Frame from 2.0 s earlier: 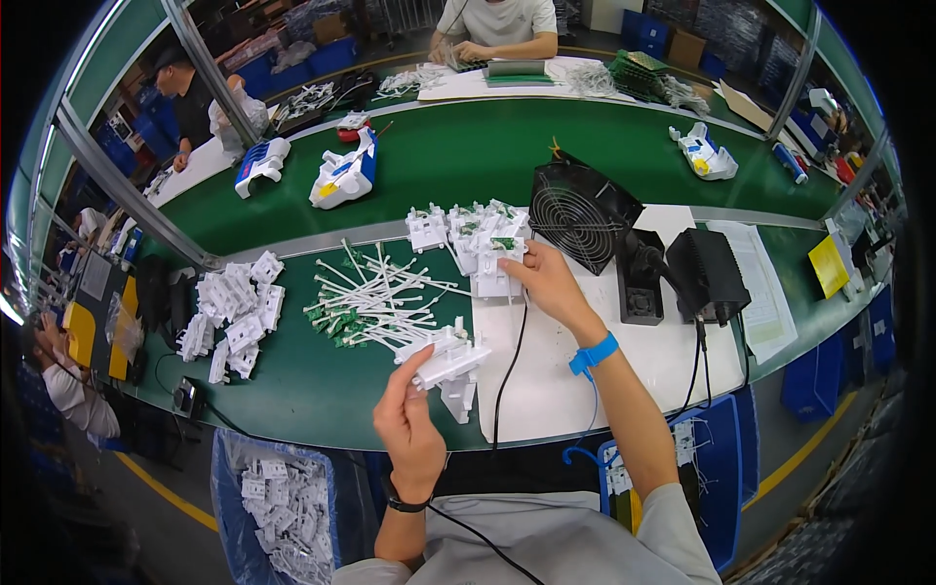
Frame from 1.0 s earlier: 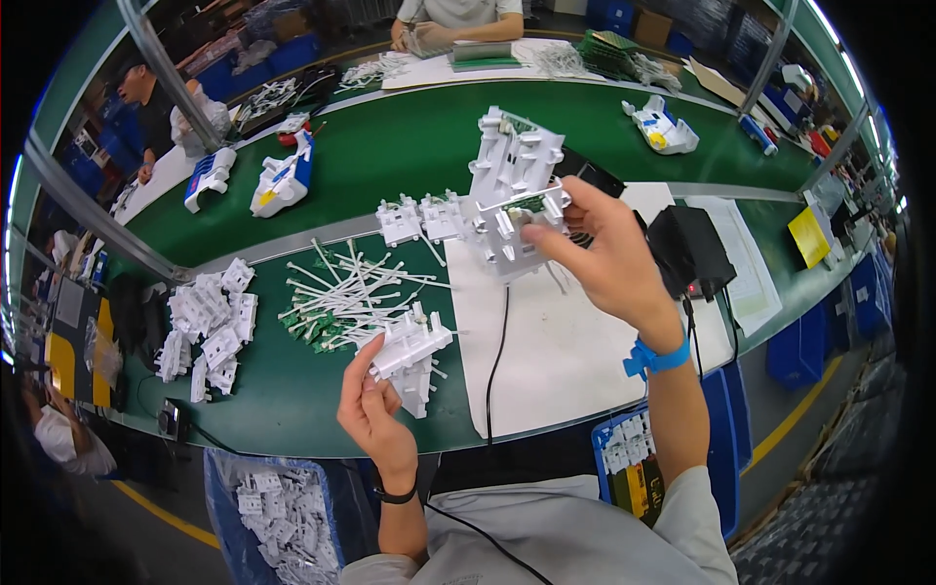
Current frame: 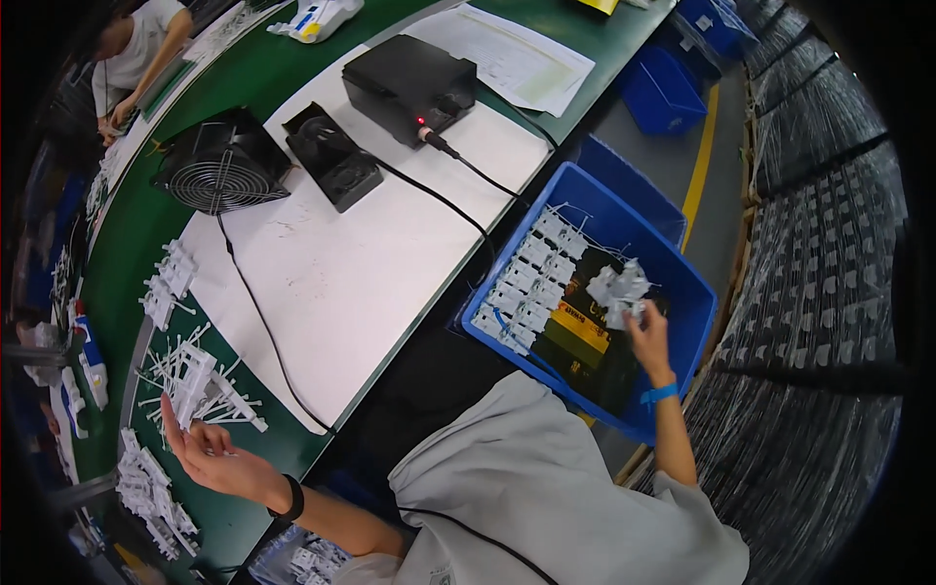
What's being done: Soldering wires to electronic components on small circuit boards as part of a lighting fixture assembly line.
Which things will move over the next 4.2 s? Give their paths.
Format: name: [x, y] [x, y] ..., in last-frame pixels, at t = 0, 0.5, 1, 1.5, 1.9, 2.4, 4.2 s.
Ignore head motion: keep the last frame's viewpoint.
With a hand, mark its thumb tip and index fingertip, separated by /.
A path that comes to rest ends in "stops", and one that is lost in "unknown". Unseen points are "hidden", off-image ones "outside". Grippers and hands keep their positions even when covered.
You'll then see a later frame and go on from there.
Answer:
bunch of white plastic housings with wired boards: [620, 291] [583, 319] [592, 300] [593, 283] [596, 282] [596, 282] hidden
small bunch of white plastic housings: [197, 388] [195, 387] [209, 390] [212, 391] [213, 391] [217, 392] [222, 393]
right hand: [626, 313]/[631, 309] [598, 327]/[603, 317] [611, 293]/[619, 282] [611, 270]/[624, 257] [570, 338]/[586, 319] [539, 352]/[542, 337] [559, 340]/[564, 327]

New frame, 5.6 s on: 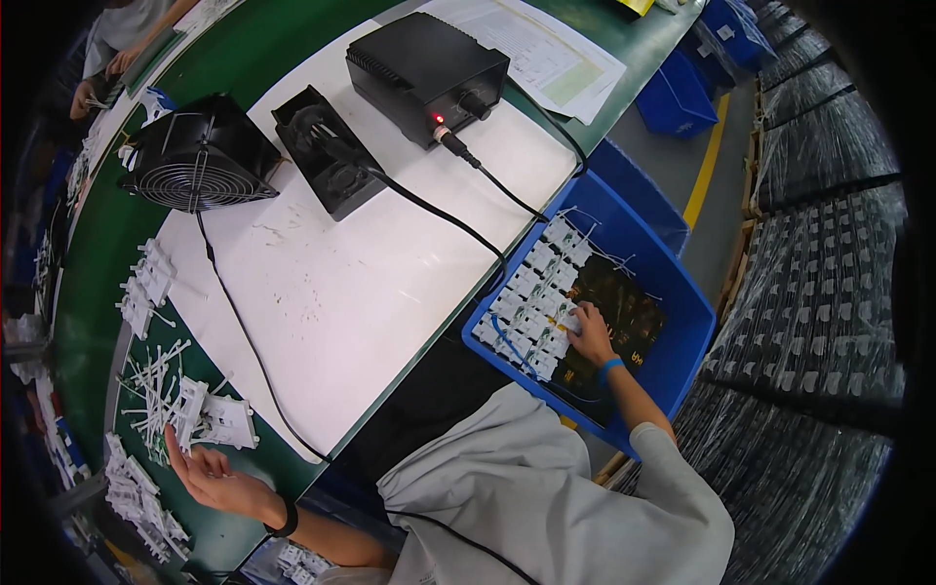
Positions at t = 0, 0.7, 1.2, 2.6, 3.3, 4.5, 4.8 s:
small bunch of white plastic housings: [208, 414] [211, 413] [209, 414] [630, 341] [618, 310] [588, 296] [587, 294]
left hand: [181, 458]/[161, 425] [182, 458]/[161, 425] [180, 459]/[158, 426] [626, 373]/[641, 342] [539, 361]/[533, 344] stops
right hand: [570, 333]/[572, 313] [557, 321]/[565, 327] [564, 314]/[566, 318] [625, 352]/[629, 341] [632, 304]/[630, 295] [600, 293]/[604, 291] [602, 287]/[604, 287]

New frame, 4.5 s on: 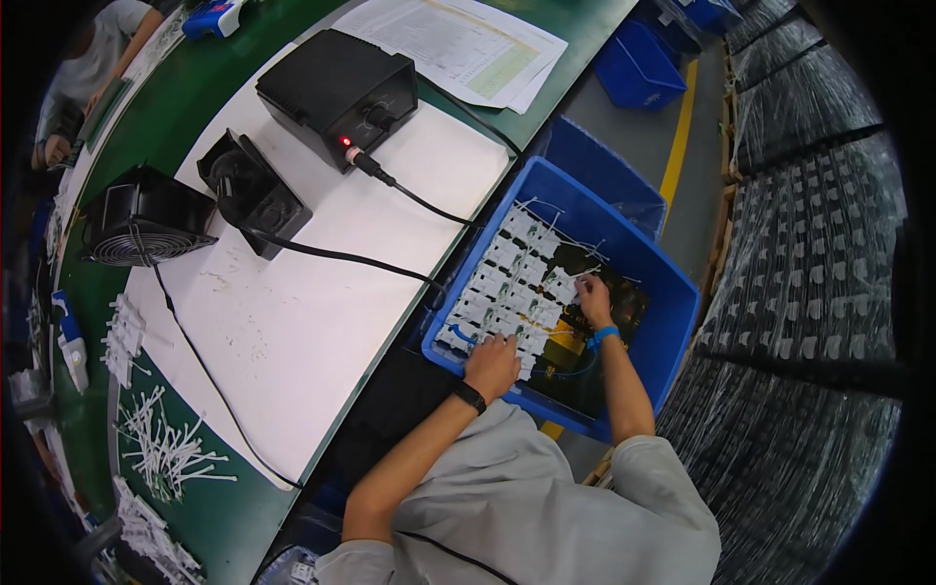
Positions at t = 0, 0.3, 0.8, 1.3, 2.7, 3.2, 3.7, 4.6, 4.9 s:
small bunch of white plastic housings: [563, 287] [561, 285] [560, 278] [575, 290] [577, 282] [572, 277] [571, 275] [562, 263] hidden
left hand: [517, 360]/[509, 345] [516, 360]/[509, 343] [516, 361]/[508, 343] [518, 360]/[510, 345] [519, 358]/[511, 342] [520, 357]/[511, 343] [521, 357]/[512, 342] [521, 358]/[512, 343] [530, 353]/[528, 341]
right hand: [575, 282]/[579, 280] [576, 276]/[579, 275] [568, 265]/[570, 263] [592, 268]/[595, 272] [561, 288]/[576, 270] [549, 287]/[563, 265] [572, 282]/[594, 265] [555, 270]/[578, 250] [570, 258]/[586, 238]

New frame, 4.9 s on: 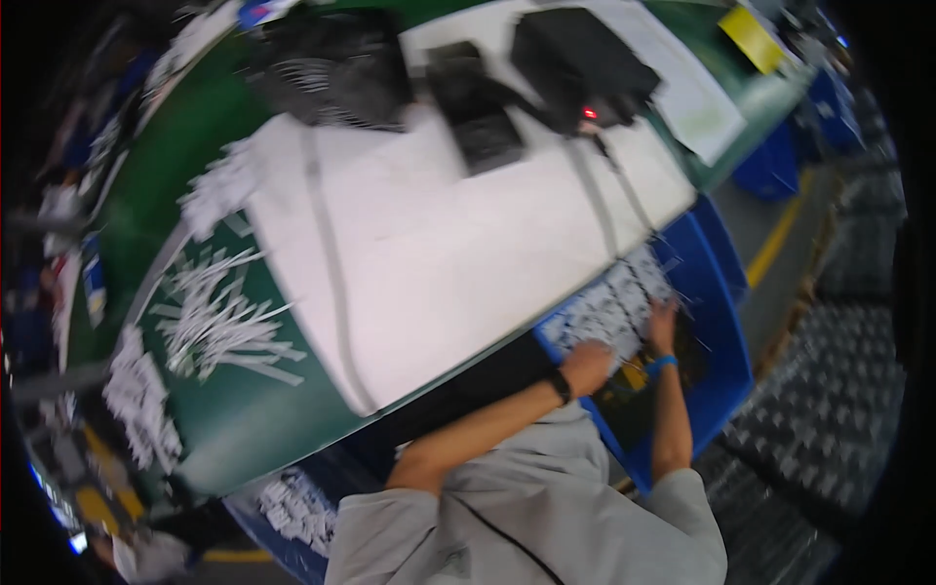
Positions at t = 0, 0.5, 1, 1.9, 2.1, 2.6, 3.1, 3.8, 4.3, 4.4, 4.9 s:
pair of white plastic housings with wired boards: [219, 190] [219, 190] [229, 177] [230, 172] [230, 171] [224, 177] [177, 176] [550, 385] [618, 408] [617, 404] [614, 343]
left hand: [592, 372]/[594, 361] [265, 295]/[208, 246] [267, 162]/[211, 167] [264, 173]/[220, 162] [270, 167]/[216, 162] [258, 175]/[203, 171] [204, 159]/[165, 174] [604, 431]/[572, 355] [638, 437]/[643, 364] [638, 430]/[644, 376] [612, 345]/[610, 320]
right hand: [640, 304]/[659, 293] [603, 314]/[624, 307] [593, 325]/[610, 302] [573, 318]/[588, 296] [572, 319]/[586, 296] [566, 320]/[581, 296] [583, 318]/[599, 290] [615, 411]/[572, 316] [619, 401]/[599, 356] [628, 390]/[610, 353] [643, 350]/[648, 332]

